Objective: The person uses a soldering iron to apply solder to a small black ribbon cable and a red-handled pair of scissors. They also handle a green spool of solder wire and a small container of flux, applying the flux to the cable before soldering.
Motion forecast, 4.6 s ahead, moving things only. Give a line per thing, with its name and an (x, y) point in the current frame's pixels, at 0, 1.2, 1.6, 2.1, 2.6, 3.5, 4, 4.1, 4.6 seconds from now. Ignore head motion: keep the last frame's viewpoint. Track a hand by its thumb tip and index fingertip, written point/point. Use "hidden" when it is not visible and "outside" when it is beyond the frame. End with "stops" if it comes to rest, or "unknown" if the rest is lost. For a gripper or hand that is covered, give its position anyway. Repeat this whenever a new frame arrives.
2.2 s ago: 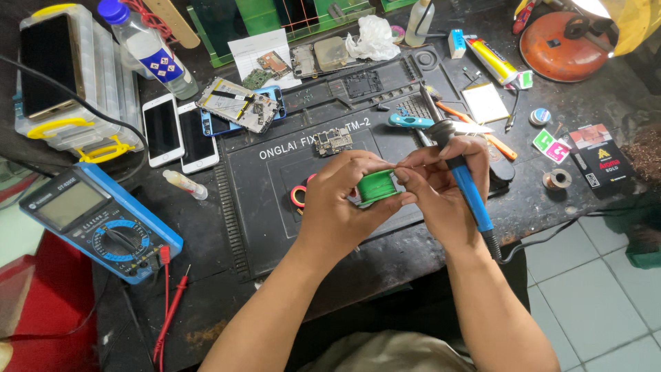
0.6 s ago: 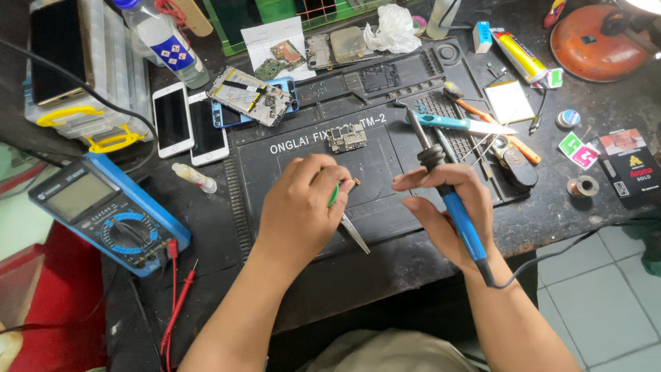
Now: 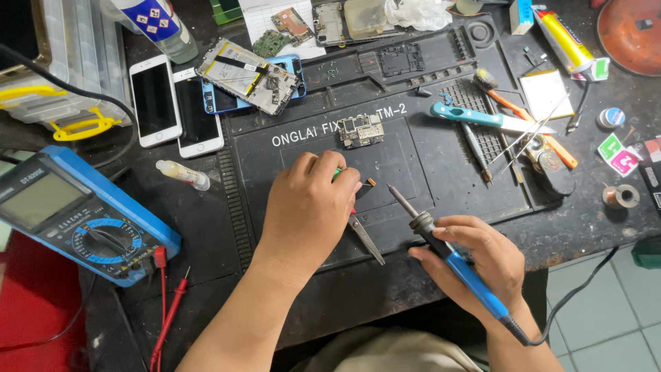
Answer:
blue-handled soldering iron: (450, 255) (442, 250) (436, 250) (434, 252) (431, 251) stops
right hand: (412, 253)/(441, 233) (416, 241)/(427, 227) (408, 244)/(419, 229) (411, 243)/(418, 232) (410, 244)/(415, 231) (408, 242)/(415, 231) stops

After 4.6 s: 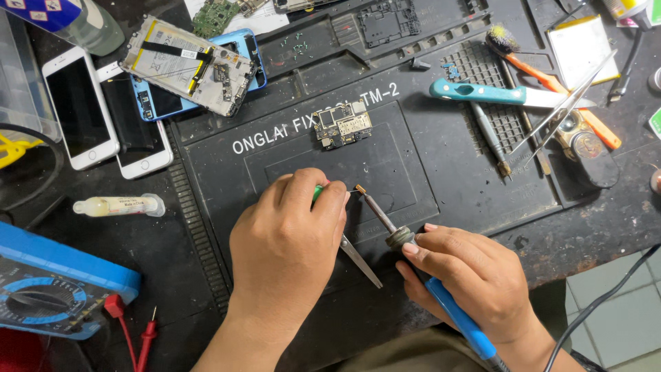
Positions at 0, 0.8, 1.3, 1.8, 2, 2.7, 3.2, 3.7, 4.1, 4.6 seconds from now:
blue-handled soldering iron: (430, 279) (428, 280) (431, 283) (427, 282) (427, 281) (427, 281) (428, 282) (428, 281) (589, 329) (552, 365)
green spool of solder wire: (316, 193) (317, 194) (318, 194) (316, 195) (318, 195) (318, 195) (318, 196) (319, 195) (368, 260) (401, 296)
left hand: (326, 188)/(329, 204) (325, 190)/(328, 209) (325, 190)/(330, 207) (326, 190)/(329, 208) (326, 191)/(329, 209) (327, 188)/(330, 209) (329, 187)/(330, 210) (329, 189)/(332, 207) (387, 247)/(384, 260) (422, 281)/(417, 298)
right hand: (401, 265)/(412, 252) (401, 264)/(411, 253) (403, 268)/(413, 255) (400, 266)/(410, 254) (400, 265)/(411, 254) (400, 264)/(410, 253) (401, 265)/(410, 254) (400, 264)/(410, 253) (567, 315)/(590, 299) (517, 338)/(536, 337)

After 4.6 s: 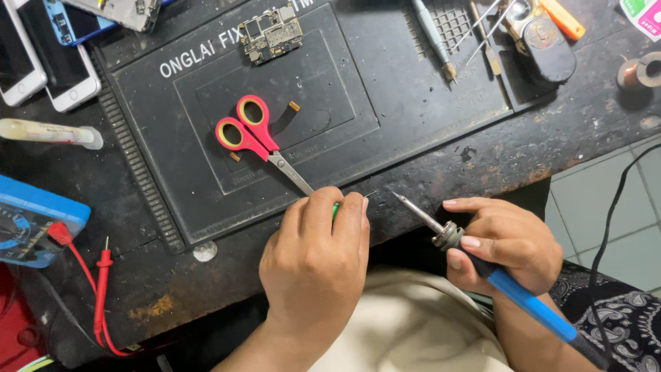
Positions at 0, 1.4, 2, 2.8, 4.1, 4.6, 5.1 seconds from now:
blue-handled soldering iron: (487, 270) (458, 274) (461, 277) (378, 204) (364, 192) stops
green spool of solder wire: (335, 211) (341, 212) (298, 218) (188, 94) (183, 101) stops
left hand: (356, 196)/(350, 212) (359, 198)/(354, 204) (324, 209)/(322, 198) (201, 79)/(188, 59) (250, 135)/(253, 125) (243, 156)/(272, 121) (244, 157)/(275, 117)
right hand: (457, 248)/(473, 244) (422, 251)/(441, 246) (423, 254)/(443, 251) (348, 199)/(357, 173) (339, 182)/(345, 161) (338, 182)/(346, 164) (332, 181)/(345, 166)

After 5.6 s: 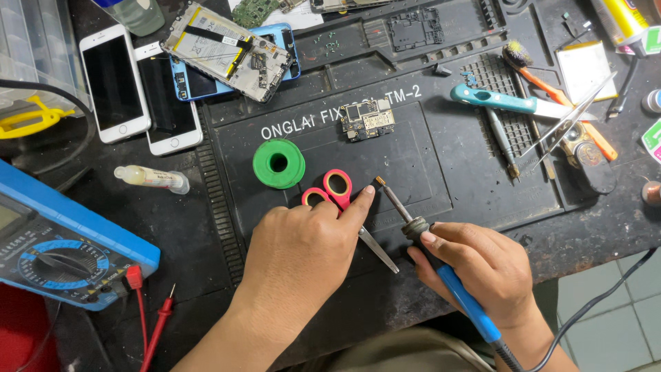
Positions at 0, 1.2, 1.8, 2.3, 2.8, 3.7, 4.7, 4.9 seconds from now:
blue-handled soldering iron: (441, 268) (442, 269) (442, 269) (442, 269) (443, 269) (444, 270) (489, 311) (480, 287)
left hand: (327, 222)/(366, 190) (333, 223)/(367, 191) (334, 223)/(367, 190) (336, 223)/(366, 189) (339, 222)/(368, 189) (341, 223)/(368, 189) (343, 218)/(357, 198) (346, 211)/(354, 196)
right hand: (412, 253)/(429, 244) (413, 251)/(428, 243) (412, 251)/(429, 242) (413, 252)/(428, 241) (413, 252)/(429, 241) (414, 253)/(430, 241) (462, 287)/(482, 291) (442, 272)/(469, 259)

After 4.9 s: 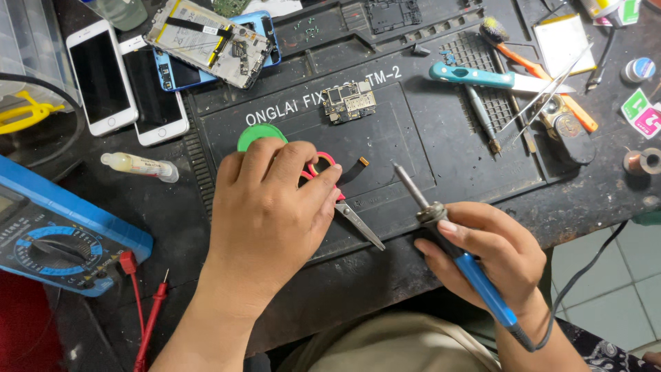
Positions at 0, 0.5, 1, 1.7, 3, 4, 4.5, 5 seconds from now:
blue-handled soldering iron: (460, 256) (433, 241) (430, 240) (429, 241) (452, 247) (440, 249) (433, 242) (433, 241)
red-handled scissors: (341, 206) (341, 206) (341, 206) (341, 206) (363, 208) (372, 209) stops
left hand: (329, 190)/(335, 175) (341, 200)/(343, 175) (340, 202)/(344, 175) (343, 197)/(349, 167) (332, 198)/(355, 176) (339, 205)/(361, 181) stops
right hand: (424, 246)/(447, 230) (404, 228)/(418, 214) (402, 225)/(416, 214) (401, 226)/(414, 214) (423, 229)/(440, 213) (407, 232)/(425, 219) (401, 225)/(420, 214) (403, 224)/(416, 212)

